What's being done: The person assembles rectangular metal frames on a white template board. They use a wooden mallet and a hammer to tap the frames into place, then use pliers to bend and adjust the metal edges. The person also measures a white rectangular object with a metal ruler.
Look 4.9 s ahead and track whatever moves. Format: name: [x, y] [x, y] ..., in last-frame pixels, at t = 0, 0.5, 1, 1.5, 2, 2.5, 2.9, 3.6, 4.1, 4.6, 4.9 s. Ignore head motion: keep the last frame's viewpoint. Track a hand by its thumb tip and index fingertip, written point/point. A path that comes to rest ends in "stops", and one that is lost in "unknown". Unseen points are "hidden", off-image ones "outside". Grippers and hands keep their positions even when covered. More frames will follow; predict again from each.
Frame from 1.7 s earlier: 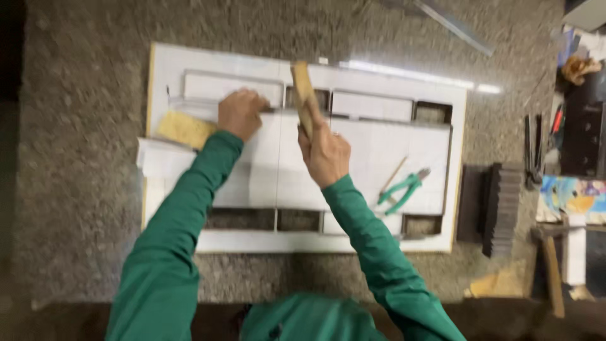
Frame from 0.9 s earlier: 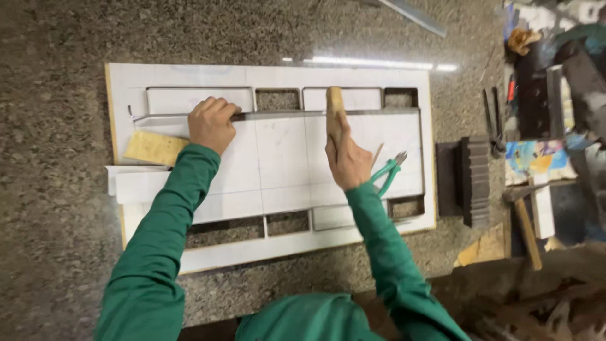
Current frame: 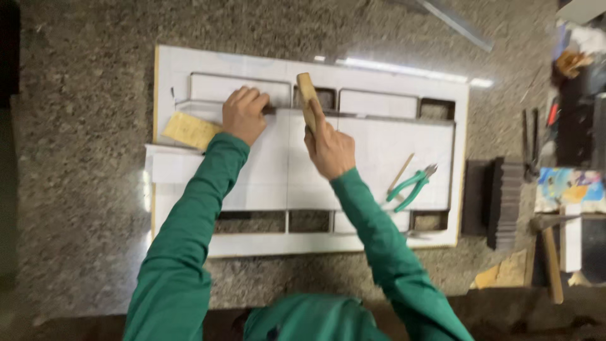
wooden mallet block: [309, 100] [321, 98] [295, 97] [287, 114] [279, 103] [263, 103] [256, 117] [345, 135] [434, 139] [437, 138] [446, 143]
left hand: [257, 107]/[265, 103] [258, 109]/[263, 108] [255, 103]/[259, 100] [255, 107]/[258, 105] [145, 100]/[138, 87] [148, 113]/[137, 94] [145, 111]/[134, 95] [247, 130]/[251, 113] [262, 133]/[267, 120] [265, 138]/[271, 123] [263, 140]/[269, 127]
right hand: [309, 130]/[316, 97] [311, 131]/[334, 113] [296, 132]/[304, 96] [288, 145]/[286, 111] [279, 138]/[275, 119] [270, 141]/[274, 106] [254, 148]/[268, 130] [339, 167]/[356, 143] [409, 163]/[446, 154] [417, 159]/[448, 142] [422, 160]/[460, 146]

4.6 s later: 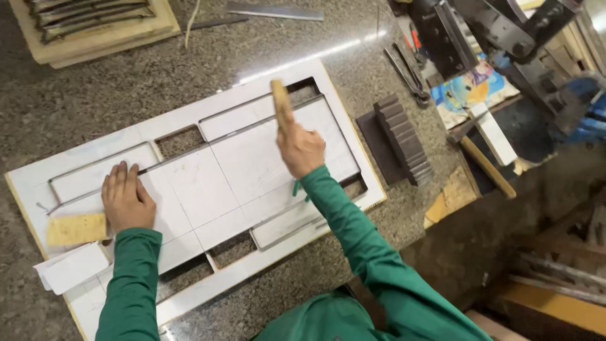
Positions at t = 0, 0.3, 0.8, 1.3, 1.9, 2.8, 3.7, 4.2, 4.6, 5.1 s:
wooden mallet block: [282, 107] [290, 107] [266, 102] [255, 122] [280, 125] [208, 154] [158, 159] [150, 160] [247, 200] [272, 200]
left hand: [137, 180]/[136, 164] [136, 182]/[135, 168] [133, 181]/[130, 166] [129, 175]/[124, 159] [129, 180]/[125, 165] [133, 193]/[124, 175] [125, 188]/[112, 170] [126, 187]/[111, 171] [137, 176]/[127, 162] [242, 145]/[232, 130]
right hand: [283, 132]/[287, 105] [287, 131]/[297, 104] [268, 133]/[278, 103] [257, 145]/[248, 114] [280, 146]/[282, 112] [217, 179]/[207, 158] [166, 188]/[142, 157] [169, 188]/[137, 163] [253, 220]/[251, 196] [297, 211]/[293, 192]

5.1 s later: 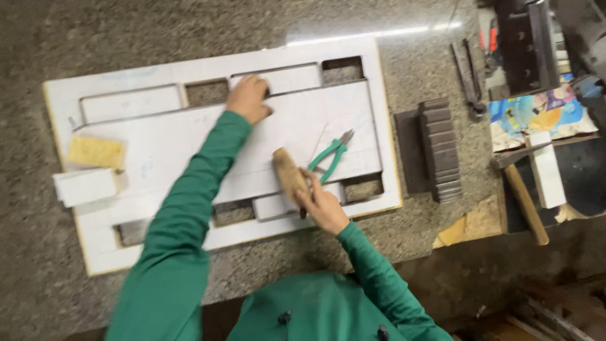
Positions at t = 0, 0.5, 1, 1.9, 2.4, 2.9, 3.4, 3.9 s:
wooden mallet block: [290, 176] [283, 164] stops
wooden-handled hammer: [523, 197] [510, 189] [545, 177] [332, 117] [283, 113] [276, 123] [308, 151] [329, 155]
left hand: [273, 114]/[267, 96] [256, 116]/[256, 97] [259, 112]/[257, 92] [234, 105]/[238, 91] [240, 99]/[240, 91] [245, 106]/[250, 86] [251, 103]/[250, 88] [258, 188]/[254, 171]
right hand: [310, 194]/[311, 174] [492, 208]/[529, 200] [581, 191]/[596, 188] [307, 121]/[311, 130] [273, 105]/[278, 113] [267, 126]/[276, 127] [312, 159]/[305, 147] [329, 176]/[327, 162]

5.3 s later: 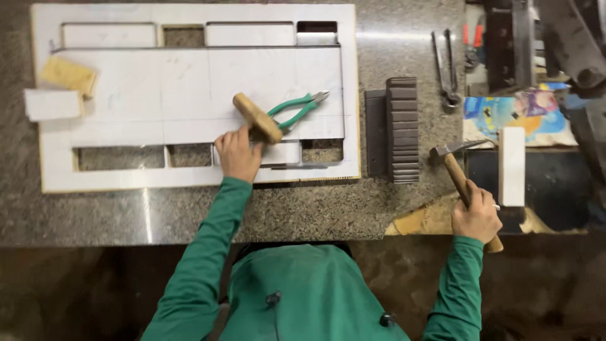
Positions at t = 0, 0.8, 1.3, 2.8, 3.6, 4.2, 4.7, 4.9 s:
wooden-handled hammer: [461, 185] [450, 147] stops
green-handled pliers: [297, 108] [314, 115] [291, 104] [294, 79] stops
white plywood block: [54, 105] [54, 105] [54, 105] [125, 113] [140, 106] [136, 89] [143, 92] [143, 89]
left hand: [260, 145]/[247, 127] [268, 200]/[262, 178] [261, 206]/[259, 187] [133, 132]/[115, 101] [144, 124]/[118, 103] [135, 127]/[118, 106] [139, 121]/[119, 95] [142, 114]/[123, 93]
right hand: [463, 200]/[469, 182] [343, 148]/[345, 129] [290, 130]/[281, 105] [311, 150]/[315, 140] [301, 172]/[297, 154] [308, 178]/[302, 165] [314, 175]/[306, 163] [313, 172]/[306, 160]

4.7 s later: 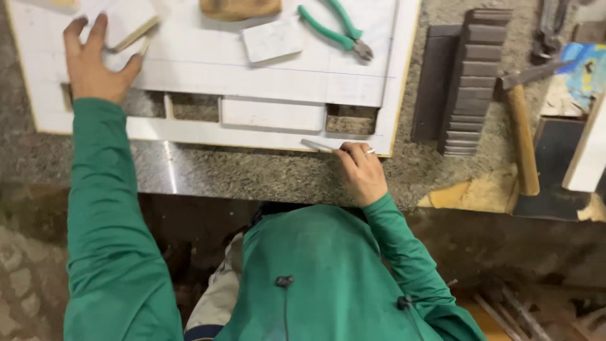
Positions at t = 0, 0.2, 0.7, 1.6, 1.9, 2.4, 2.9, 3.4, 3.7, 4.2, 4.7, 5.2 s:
white plywood block: [128, 27] [125, 24] [142, 12] stops
white plywood block: [128, 55] [123, 53] [128, 76] [316, 113] [337, 107] [323, 118] [302, 151] [332, 155] [360, 101] [354, 104] [363, 97] [360, 98]
short thin metal strip: [327, 147] [327, 144] [321, 143] [338, 133] stops
left hand: [128, 65]/[97, 28] [129, 59]/[100, 26] [147, 83]/[112, 55] [314, 119]/[320, 73] [316, 120]/[316, 60] [299, 131]/[296, 81] [287, 165]/[279, 121] [305, 172]/[307, 128] [289, 138]/[288, 103] [294, 137]/[298, 107] [289, 138]/[296, 106] [284, 138]/[296, 106]
right hand: [344, 163]/[336, 148] [343, 161]/[336, 146] [345, 148]/[343, 138] [330, 102]/[324, 93] [357, 96]/[352, 91] [356, 99]/[349, 92] [439, 108]/[430, 102] [339, 151]/[335, 129] [371, 97]/[366, 82] [363, 98]/[350, 86] [356, 117]/[369, 79] [361, 99]/[355, 77]

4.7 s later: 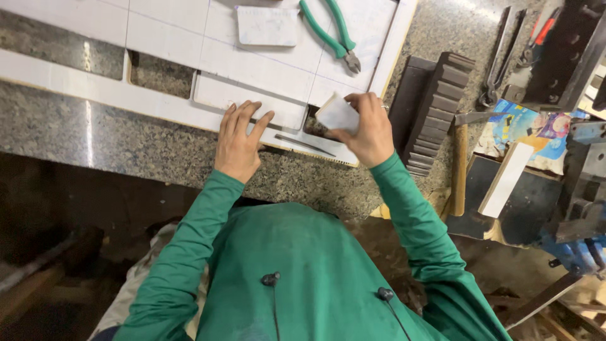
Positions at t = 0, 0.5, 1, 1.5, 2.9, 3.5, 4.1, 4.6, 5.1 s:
wooden-handled hammer: [460, 163] [460, 163] [460, 163] [460, 163] [506, 175] [390, 118] [380, 120] [389, 110] [376, 123]
white plywood block: [338, 115] [335, 115] [326, 122] [327, 124] [330, 139] stops
left hand: [256, 142]/[271, 112] [251, 142]/[271, 112] [253, 141]/[273, 114] [251, 143]/[272, 115] [322, 134]/[322, 115] [317, 129]/[318, 112] [318, 129]/[322, 111] [313, 136]/[315, 120] [310, 128]/[310, 126]
right hand: [330, 134]/[349, 101] [337, 118]/[336, 95] [331, 125]/[326, 105] [327, 142]/[329, 107] [496, 187]/[490, 180] [390, 146]/[392, 104] [389, 146]/[387, 107] [390, 145]/[389, 110] [382, 146]/[381, 104]

